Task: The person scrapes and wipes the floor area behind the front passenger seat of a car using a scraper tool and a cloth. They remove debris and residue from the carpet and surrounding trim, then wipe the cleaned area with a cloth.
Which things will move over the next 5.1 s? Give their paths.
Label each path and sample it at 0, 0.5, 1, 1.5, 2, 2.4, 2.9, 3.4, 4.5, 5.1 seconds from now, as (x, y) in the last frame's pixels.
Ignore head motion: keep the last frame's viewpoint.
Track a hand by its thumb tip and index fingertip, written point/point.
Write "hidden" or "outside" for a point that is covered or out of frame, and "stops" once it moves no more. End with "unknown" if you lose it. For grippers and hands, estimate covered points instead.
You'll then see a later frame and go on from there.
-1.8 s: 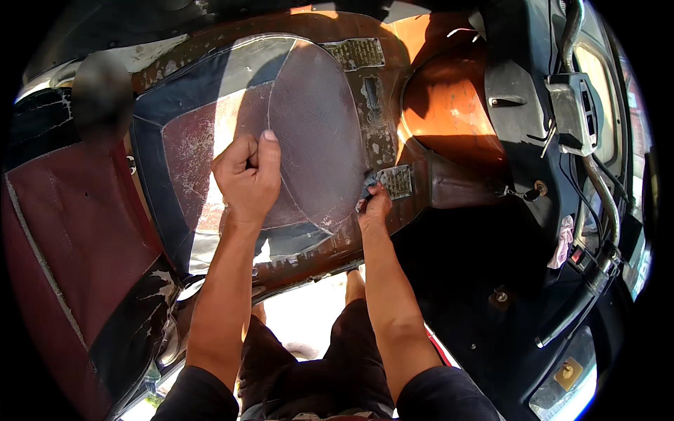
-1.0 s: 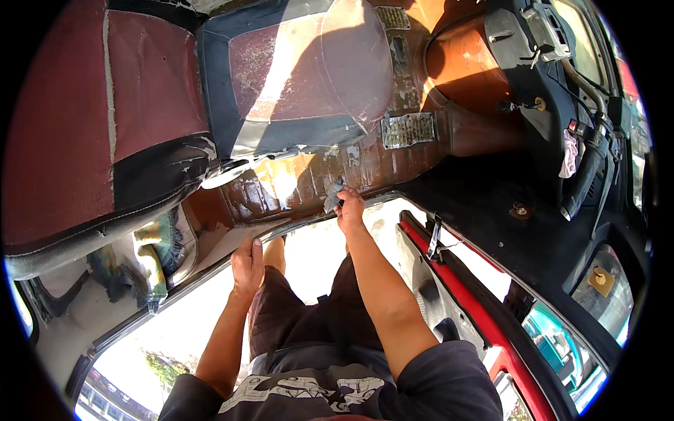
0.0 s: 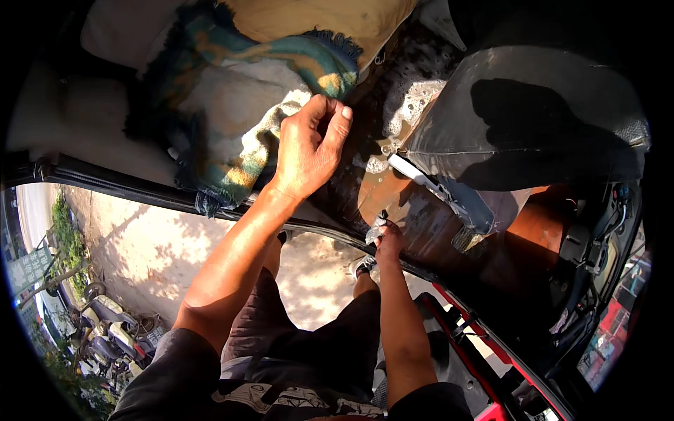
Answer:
small gray cleaning cloth: (375, 230) (365, 177) (393, 139) (415, 109) (432, 86) (445, 84) (407, 93) (390, 118) (416, 110) (396, 123)
left hand: (346, 111)/(339, 120) outside outside (377, 1)/(368, 8) (371, 2)/(361, 10) outside/(360, 8) (372, 0)/(363, 10) outside/(363, 9) outside/(361, 2) outside
right hand: (379, 227)/(381, 220) (364, 181)/(366, 175) (399, 94)/(408, 96) (464, 86)/(475, 92) (430, 90)/(440, 90) (443, 83)/(451, 81) (406, 95)/(409, 91) (389, 116)/(393, 119) (405, 109)/(407, 110) (390, 121)/(394, 118)

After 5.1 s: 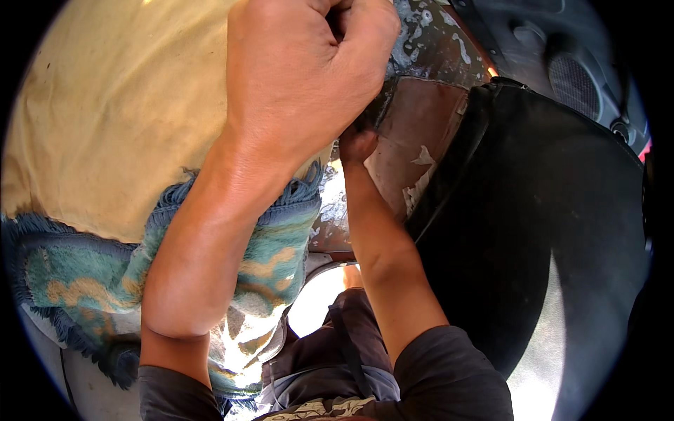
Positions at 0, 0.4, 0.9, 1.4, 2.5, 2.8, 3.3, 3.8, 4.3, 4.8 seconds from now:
small gray cleaning cloth: (360, 125) (348, 146) (333, 173) (338, 153) (352, 132) (346, 136) hidden hidden hidden (340, 143)
left hand: outside/(338, 7) outside/(328, 12) outside/(328, 12) outside/(341, 0) outside/(335, 11) outside/(323, 11) outside/(344, 1) outside/(329, 2) outside/(342, 8) outside/(338, 3)
right hand: (351, 124)/(356, 115) (333, 134)/(338, 128) (324, 166)/(330, 159) (332, 151)/(340, 142) (344, 130)/(353, 117) (333, 140)/(340, 127) (344, 130)/(346, 119) (338, 132)/(342, 118) (350, 115)/(349, 116) (337, 143)/(337, 144)

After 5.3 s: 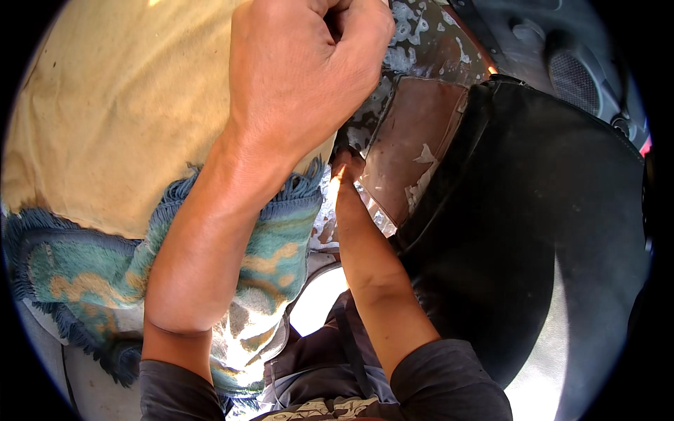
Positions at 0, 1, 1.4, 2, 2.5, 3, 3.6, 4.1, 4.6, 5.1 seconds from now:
small gray cleaning cloth: (345, 148) (346, 128) (355, 124) (346, 145) (349, 147) (352, 135) (356, 122) (344, 131) (344, 144) (347, 144)
left hand: outside/(340, 4) outside/(320, 13) outside/(323, 11) outside/(321, 9) outside/(332, 2) outside outside/(333, 1) outside/(325, 7) outside/(333, 6) outside/(331, 6)
right hand: (344, 145)/(343, 145) (338, 126)/(347, 117) (337, 124)/(340, 119) (334, 142)/(342, 139) (338, 143)/(345, 144) (347, 123)/(354, 112) (344, 120)/(347, 122) (338, 132)/(343, 128) (333, 138)/(337, 144) (342, 142)/(345, 147)

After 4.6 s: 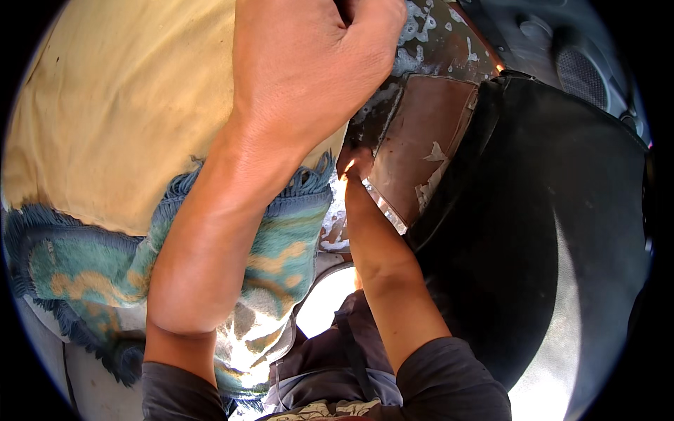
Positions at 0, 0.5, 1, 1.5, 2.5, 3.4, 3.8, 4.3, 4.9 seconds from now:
small gray cleaning cloth: (357, 143) (359, 144) (360, 130) (367, 124) (351, 150) (351, 154) (353, 152) (351, 151) (356, 142)
right hand: (345, 137)/(350, 143) (355, 141)/(358, 146) (353, 128)/(359, 127) (353, 124)/(359, 123) (340, 149)/(345, 145) (344, 156)/(354, 151) (346, 152)/(355, 147) (344, 150)/(352, 145) (350, 144)/(357, 139)

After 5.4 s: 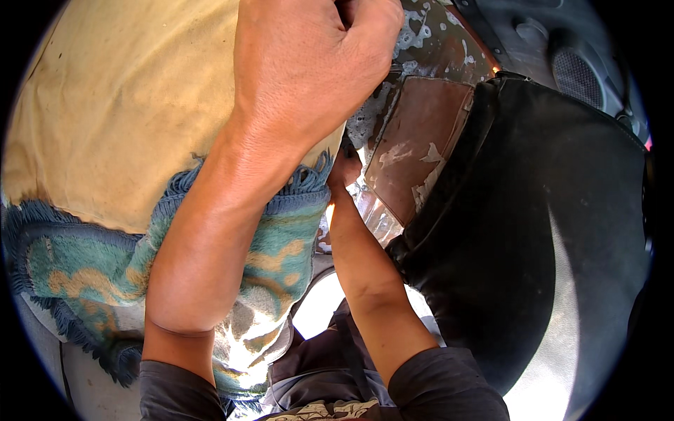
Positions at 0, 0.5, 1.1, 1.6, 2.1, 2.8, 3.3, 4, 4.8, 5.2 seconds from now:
small gray cleaning cloth: (348, 148) (337, 181) (360, 132) (373, 114) (364, 118) (355, 119) (358, 124) (369, 115) (385, 103) (378, 117)
right hand: (341, 149)/(348, 145) (331, 179)/(340, 173) (357, 133)/(366, 130) (359, 121)/(364, 120) (350, 123)/(357, 123) (349, 120)/(359, 114) (346, 131)/(355, 128) (311, 188)/(312, 201) (394, 107)/(394, 110) (376, 99)/(377, 95)

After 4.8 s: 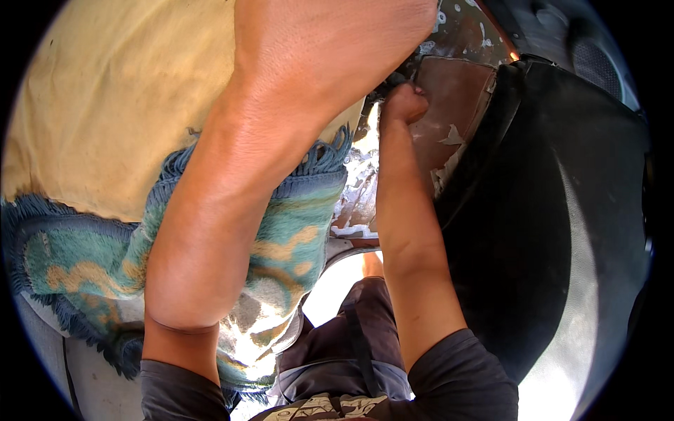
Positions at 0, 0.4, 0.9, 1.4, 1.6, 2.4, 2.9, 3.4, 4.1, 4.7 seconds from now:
small gray cleaning cloth: (400, 82) (393, 97) (385, 115) (368, 136) (361, 144) (371, 132) (377, 124) hidden hidden (356, 153)
right hand: (410, 86)/(410, 90) (390, 79)/(392, 74) (384, 120)/(383, 125) (347, 177)/(351, 189) (356, 138)/(363, 149) (368, 57)/(367, 49) (364, 127)/(378, 124) (330, 180)/(334, 190) (365, 40)/(368, 33) (350, 162)/(359, 162)

